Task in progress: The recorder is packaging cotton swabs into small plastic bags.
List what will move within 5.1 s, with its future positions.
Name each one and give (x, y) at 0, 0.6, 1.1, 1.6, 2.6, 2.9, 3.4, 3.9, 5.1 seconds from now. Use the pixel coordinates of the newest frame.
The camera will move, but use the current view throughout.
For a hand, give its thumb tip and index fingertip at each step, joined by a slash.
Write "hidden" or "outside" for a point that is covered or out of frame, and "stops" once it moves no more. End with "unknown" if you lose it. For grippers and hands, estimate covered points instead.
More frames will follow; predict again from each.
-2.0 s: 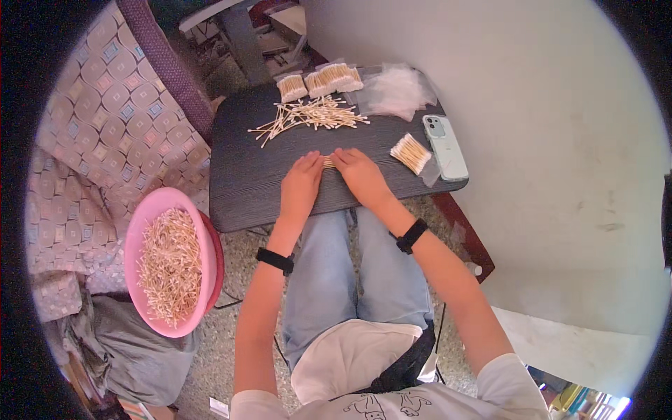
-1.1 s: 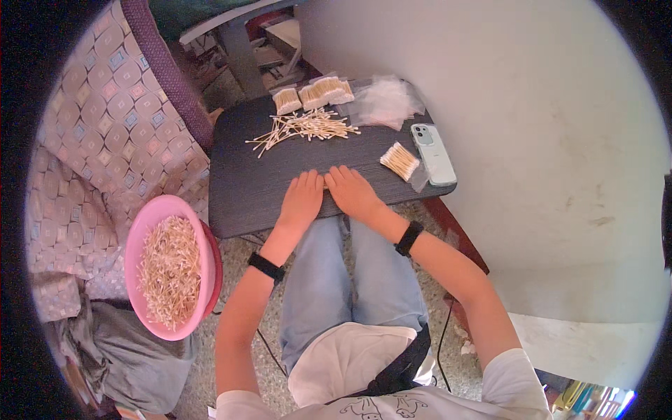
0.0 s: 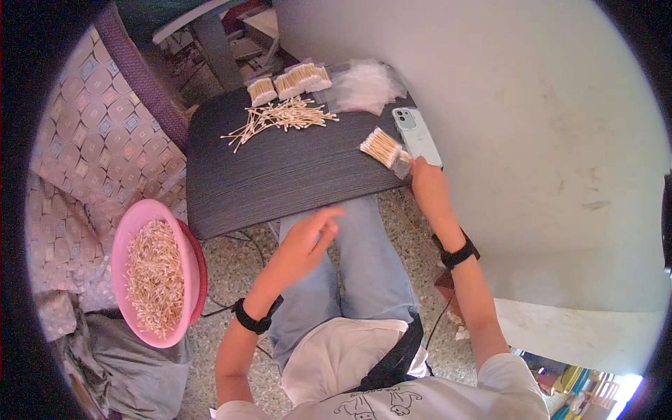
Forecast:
small bundle of cotton swabs: (410, 161) (383, 187) (383, 201) (387, 199) (394, 194) stops
open plastic bag of cotton swabs: (384, 150) (378, 164) (376, 171) (375, 177) stops
left hand: (332, 222)/(336, 208) (366, 198)/(367, 187) (369, 199)/(366, 195) (391, 210)/(388, 181) (383, 202)/(393, 181) stops
right hand: (411, 162)/(415, 170) (388, 191)/(392, 201) (391, 204)/(390, 221) (398, 202)/(391, 223) (393, 193)/(389, 202) (392, 204)/(396, 203) (393, 203)/(398, 203) (391, 195)/(394, 194) (392, 203)/(399, 200)

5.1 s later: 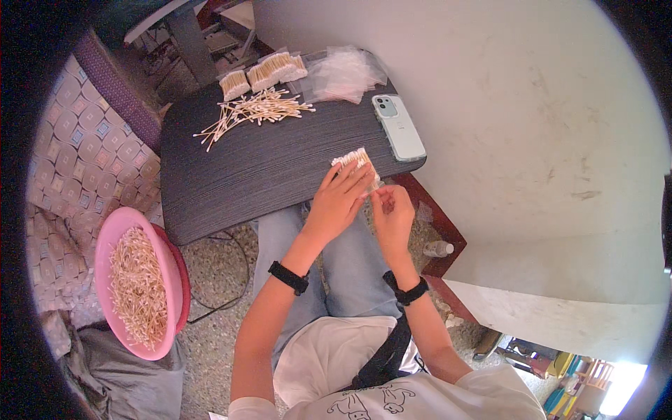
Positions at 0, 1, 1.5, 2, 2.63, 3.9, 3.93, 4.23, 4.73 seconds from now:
open plastic bag of cotton swabs: (356, 168) (355, 168) (356, 168) (356, 167) (357, 168) (355, 164) (355, 164) (351, 161) (344, 161)
left hand: (362, 195)/(373, 171) (361, 193)/(370, 171) (363, 193)/(371, 171) (364, 192)/(373, 172) (369, 193)/(376, 173) (372, 177)/(368, 164) (373, 178)/(369, 165) (365, 178)/(363, 160) (339, 186)/(333, 182)
right hand: (374, 195)/(382, 191) (372, 201)/(376, 182) (370, 197)/(374, 185) (372, 190)/(375, 179) (377, 188)/(378, 175) (384, 195)/(384, 197) (383, 196)/(384, 198) (376, 192)/(378, 190) (349, 177)/(354, 157)

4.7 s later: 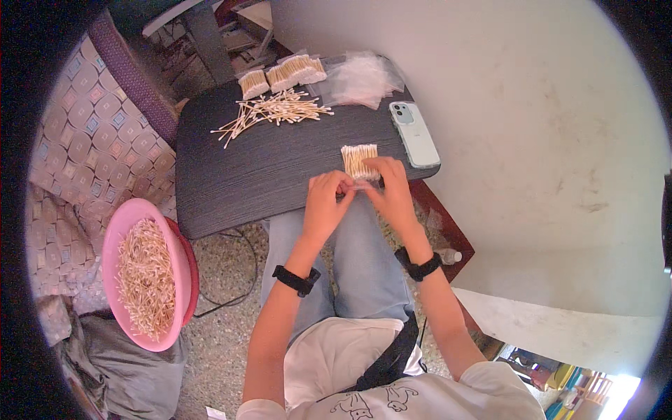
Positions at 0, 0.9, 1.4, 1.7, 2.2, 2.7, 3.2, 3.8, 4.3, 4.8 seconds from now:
open plastic bag of cotton swabs: (360, 165) (363, 147) stops
handful of cotton swabs: hidden hidden hidden (301, 106) (309, 95) (285, 149) (277, 173) stops
left hand: (354, 190)/(348, 185) (336, 190)/(338, 180) (253, 169)/(246, 156) (250, 171)/(243, 158) (251, 171)/(244, 158) (251, 168)/(244, 156) (265, 188)/(270, 157) (278, 184)/(274, 165) (278, 171)/(276, 162) (279, 175)/(275, 157)
right hand: (364, 181)/(370, 161) (368, 171)/(364, 145) (317, 123)/(318, 107) (309, 116)/(314, 105) (321, 100)/(323, 95) (301, 156)/(299, 149) (294, 180)/(283, 159) (297, 178)/(285, 162) (289, 167)/(287, 159) (283, 173)/(281, 160)

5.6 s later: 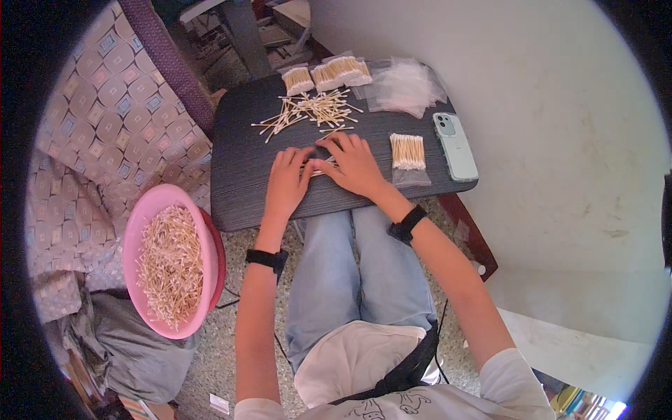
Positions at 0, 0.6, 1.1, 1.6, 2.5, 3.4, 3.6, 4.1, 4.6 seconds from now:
left hand: (312, 162)/(310, 150) (306, 176)/(314, 150) (314, 170)/(317, 156) (302, 156)/(306, 148) (302, 168)/(306, 155) (316, 162)/(296, 137) (316, 162)/(297, 136) (302, 161)/(303, 152) (300, 158)/(297, 155)
right hand: (319, 163)/(321, 145) (321, 175)/(320, 141) (332, 169)/(331, 160) (330, 157)/(327, 148) (346, 151)/(340, 146) (343, 153)/(337, 143) (344, 153)/(338, 142) (344, 151)/(344, 146) (345, 146)/(347, 144)

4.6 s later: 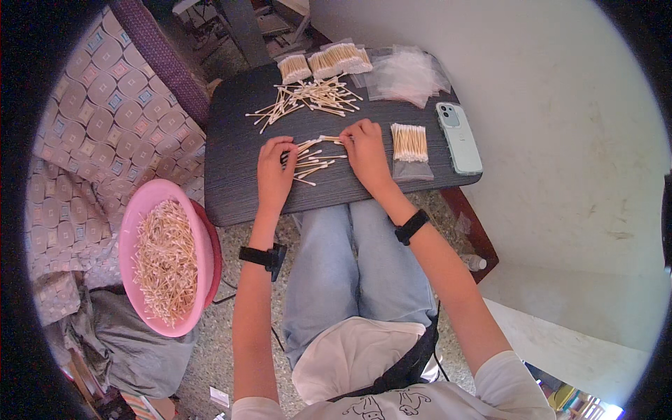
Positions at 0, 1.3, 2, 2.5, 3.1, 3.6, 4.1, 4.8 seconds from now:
handful of cotton swabs: (314, 157) (309, 158) (314, 158) (317, 158) (323, 158) (327, 154) stops
left hand: (295, 150)/(292, 146) (284, 147)/(286, 143) (296, 156)/(292, 137) (311, 175)/(304, 145) (323, 170)/(308, 140) (325, 170)/(315, 141) stops
right hand: (342, 137)/(344, 134) (352, 130)/(350, 126) (340, 144)/(336, 132) (343, 148)/(338, 125) (331, 151)/(318, 131) (338, 135)/(332, 133) (339, 127)/(337, 126) (342, 125)/(339, 122)

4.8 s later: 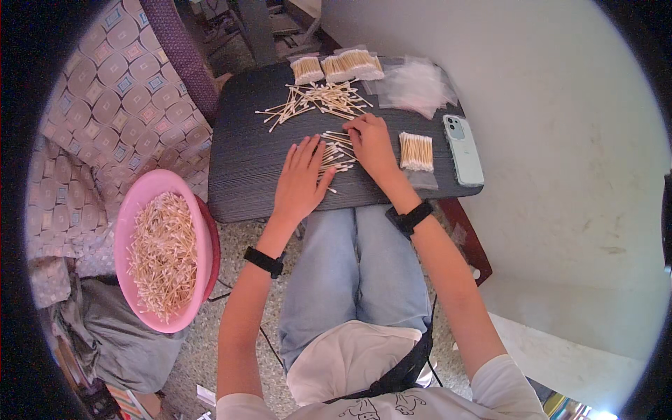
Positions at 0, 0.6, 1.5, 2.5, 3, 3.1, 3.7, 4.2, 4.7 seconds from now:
left hand: (333, 169)/(320, 142) (332, 168)/(321, 141) (331, 165)/(324, 137) (295, 185)/(302, 166) (303, 190)/(303, 181) (307, 194)/(306, 185) (327, 193)/(329, 167) (324, 187)/(303, 152) (325, 165)/(307, 138)
right hand: (350, 130)/(348, 127) (355, 140)/(348, 135) (366, 147)/(367, 145) (377, 162)/(379, 162) (343, 193)/(340, 182) (343, 197)/(340, 183) (356, 182)/(351, 164) (334, 189)/(349, 153) (337, 157)/(358, 130)

